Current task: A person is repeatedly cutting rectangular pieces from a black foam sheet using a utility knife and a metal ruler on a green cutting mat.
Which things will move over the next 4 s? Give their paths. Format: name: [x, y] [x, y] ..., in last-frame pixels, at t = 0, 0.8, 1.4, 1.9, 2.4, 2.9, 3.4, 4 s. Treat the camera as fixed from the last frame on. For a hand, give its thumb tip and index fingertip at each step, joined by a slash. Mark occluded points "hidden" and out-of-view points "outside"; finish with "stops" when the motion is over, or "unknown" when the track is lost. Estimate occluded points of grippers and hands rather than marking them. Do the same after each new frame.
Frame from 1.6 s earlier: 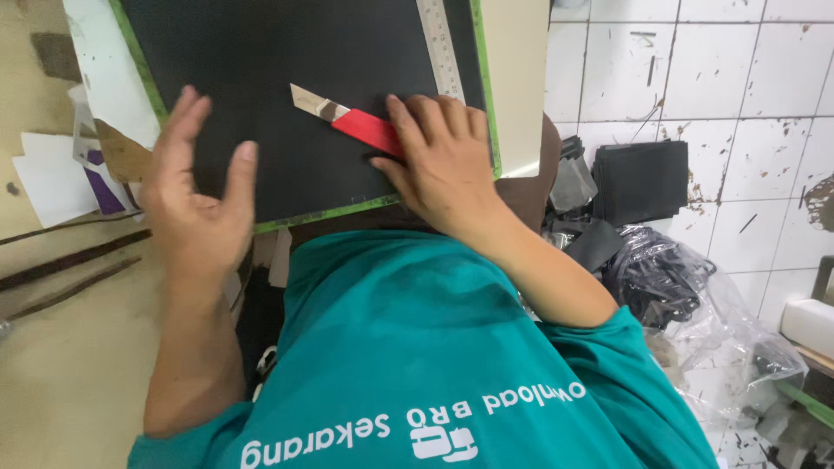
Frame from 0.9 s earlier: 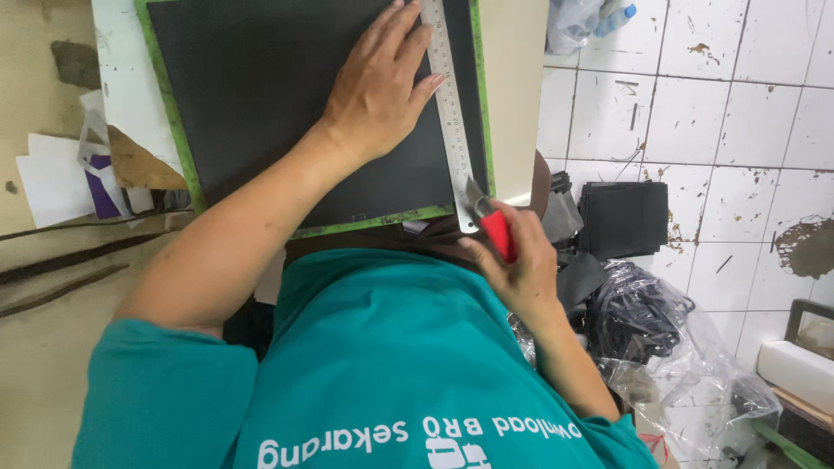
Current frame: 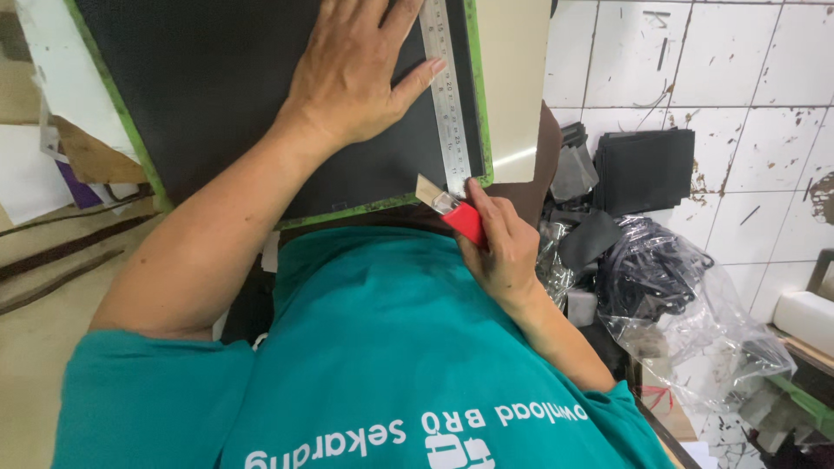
red utility knife: [463, 219] [462, 218] [465, 218] [463, 217] [462, 217] [463, 217] [464, 217] [492, 39]
right hand: [456, 226]/[476, 184] [451, 224]/[473, 182] [454, 225]/[472, 183] [454, 224]/[474, 182] [454, 223]/[473, 183] [454, 225]/[472, 183] [455, 223]/[473, 182] [490, 85]/[506, 8]

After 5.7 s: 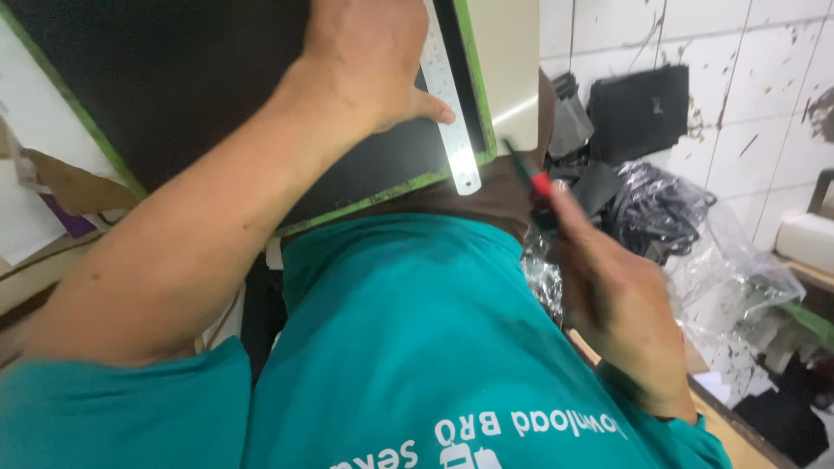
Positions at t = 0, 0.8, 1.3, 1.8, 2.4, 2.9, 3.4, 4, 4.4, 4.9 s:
red utility knife: [542, 189] outside [472, 117] [518, 201] outside [472, 86] [506, 205] outside outside [663, 109]
metal ruler: [438, 72] [430, 54] [431, 59] [432, 64] [431, 52] [441, 69] [436, 58] [423, 15] stops
bunch of black foam strips: hidden hidden hidden hidden hidden hidden hidden outside [481, 17] [541, 136]
left hand: [448, 120]/[391, 39] [448, 126]/outside unknown
right hand: [559, 252]/[557, 185] outside [493, 188]/[482, 111] [542, 262]/[537, 192] outside [472, 54]/[447, 11] [528, 269]/[515, 203] [456, 68]/[482, 52] [489, 47]/[515, 27] [560, 176]/[596, 161]

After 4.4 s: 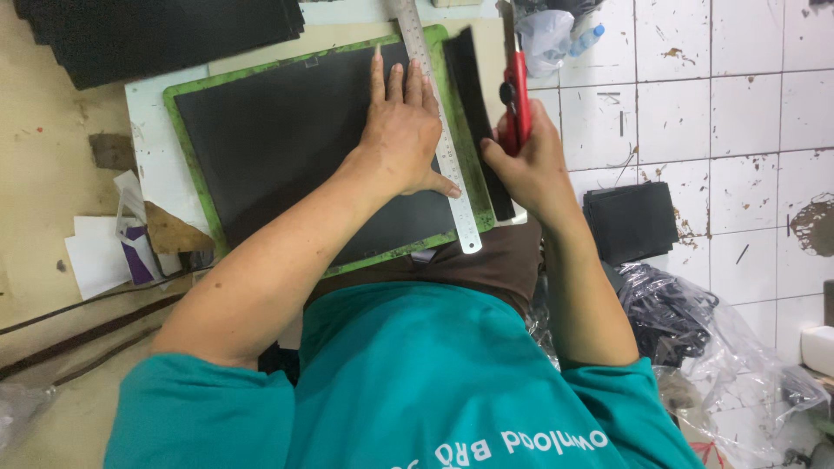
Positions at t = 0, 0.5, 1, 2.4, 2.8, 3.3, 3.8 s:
red utility knife: [516, 89] [596, 183] [588, 231] [579, 179] [554, 143] [545, 138] [568, 136]
green cutting mat: [331, 152] [331, 152] [331, 152] [331, 152] [331, 152] [362, 155] [384, 147]
bunch of black foam strips: [480, 124] [523, 195] [498, 218] hidden hidden hidden hidden
beige backing board: [491, 72] [491, 72] [491, 72] [491, 72] [501, 123] [519, 98] [521, 89]
left hand: [458, 200]/[428, 78] [457, 203]/[427, 81] [449, 190]/[443, 187] [131, 281]/[131, 260] [147, 197]/[160, 171] [142, 188]/[179, 151] [190, 162]/[210, 130]
right hand: [486, 142]/[503, 130] [539, 224]/[564, 213] [507, 266]/[540, 245] [540, 188]/[556, 178] [511, 168]/[532, 163] [502, 169]/[517, 162] [528, 164]/[542, 161]

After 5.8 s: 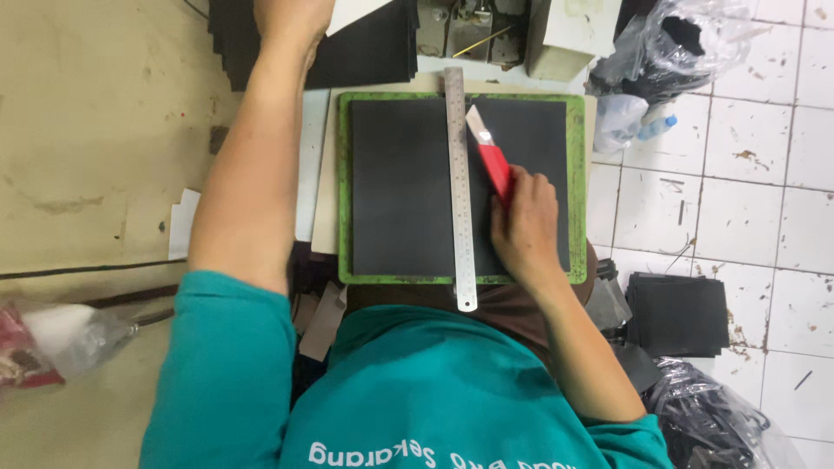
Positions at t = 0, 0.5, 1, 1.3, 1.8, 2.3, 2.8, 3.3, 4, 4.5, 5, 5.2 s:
red utility knife: [493, 162] [483, 168] [393, 181] [385, 165] stops
metal ruler: [460, 189] [460, 189] [460, 189] [460, 189] [465, 187] [467, 190] [476, 194] [478, 197] [479, 195] [479, 195] [480, 200] [481, 208]
white card template: [354, 10] [391, 38] [462, 92] [532, 161] [547, 174] [531, 172] [530, 171] [531, 171] [531, 170] [530, 171] [552, 246] [536, 296]
right hand: [498, 202]/[510, 172] [485, 207]/[501, 172] [407, 205]/[414, 171] [565, 215]/[565, 188] [574, 198]/[594, 169] [557, 195]/[571, 166] [557, 193]/[571, 165] [558, 193]/[572, 166] [558, 192]/[573, 166] [557, 193]/[571, 167] [583, 277]/[606, 246] [567, 328]/[589, 298]

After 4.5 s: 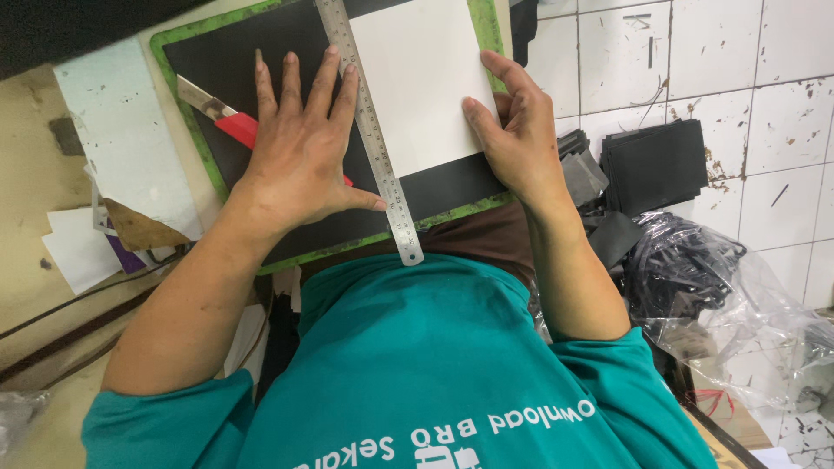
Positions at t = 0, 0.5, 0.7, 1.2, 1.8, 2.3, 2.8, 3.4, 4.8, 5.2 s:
metal ruler: [371, 133] [376, 139] [382, 146] [382, 151] [380, 151] [380, 151] [382, 151] [381, 150] [372, 130] [370, 118]
white card template: [421, 85] [473, 178] [473, 236] [468, 240] [465, 240] [465, 239] [465, 240] [466, 240] [450, 108] [419, 70]
right hand: [468, 101]/[481, 57] [517, 204]/[539, 155] [513, 261]/[534, 218] [509, 265]/[524, 223] [507, 266]/[522, 224] [507, 266]/[522, 223] [507, 266]/[522, 223] [509, 267]/[523, 223] [497, 133]/[514, 86] [462, 87]/[477, 44]

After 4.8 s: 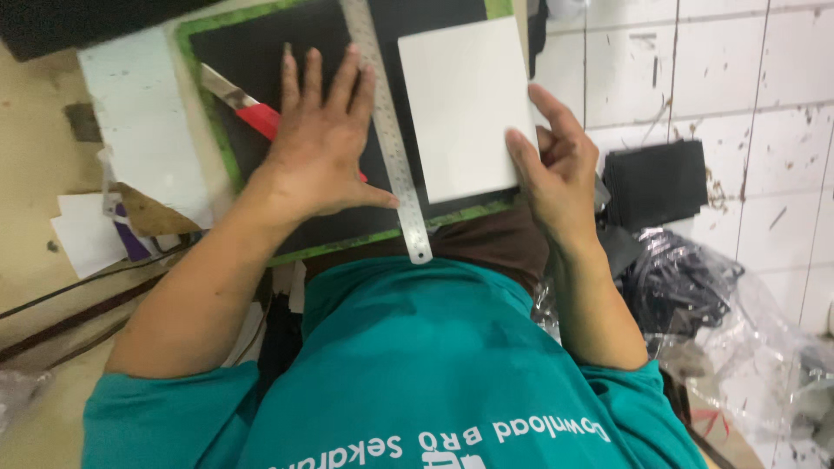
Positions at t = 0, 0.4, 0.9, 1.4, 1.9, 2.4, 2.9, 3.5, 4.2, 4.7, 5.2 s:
red utility knife: [261, 120] [261, 120] [261, 120] [261, 120] [261, 120] [261, 120] [261, 120] [261, 120] [162, 66] [478, 144] [437, 128]
white card template: [468, 108] [439, 71] [439, 69] [438, 70] [436, 72] outside outside hidden hidden hidden hidden
left hand: [398, 209]/[370, 67] [399, 211]/[370, 68] [399, 209]/[372, 66] [399, 209]/[372, 67] [402, 212]/[372, 68] [399, 184]/[372, 74] [392, 188]/[376, 95] [385, 180]/[392, 109] [395, 108]/[404, 122] [397, 194]/[391, 121] [409, 196]/[384, 85]
right hand: [513, 134]/[531, 90] [481, 89]/[496, 48] [481, 89]/[494, 47] [480, 89]/[494, 47] [481, 91]/[495, 48] outside outside outside [163, 67]/[180, 55] [444, 119]/[458, 85] [430, 164]/[448, 85]

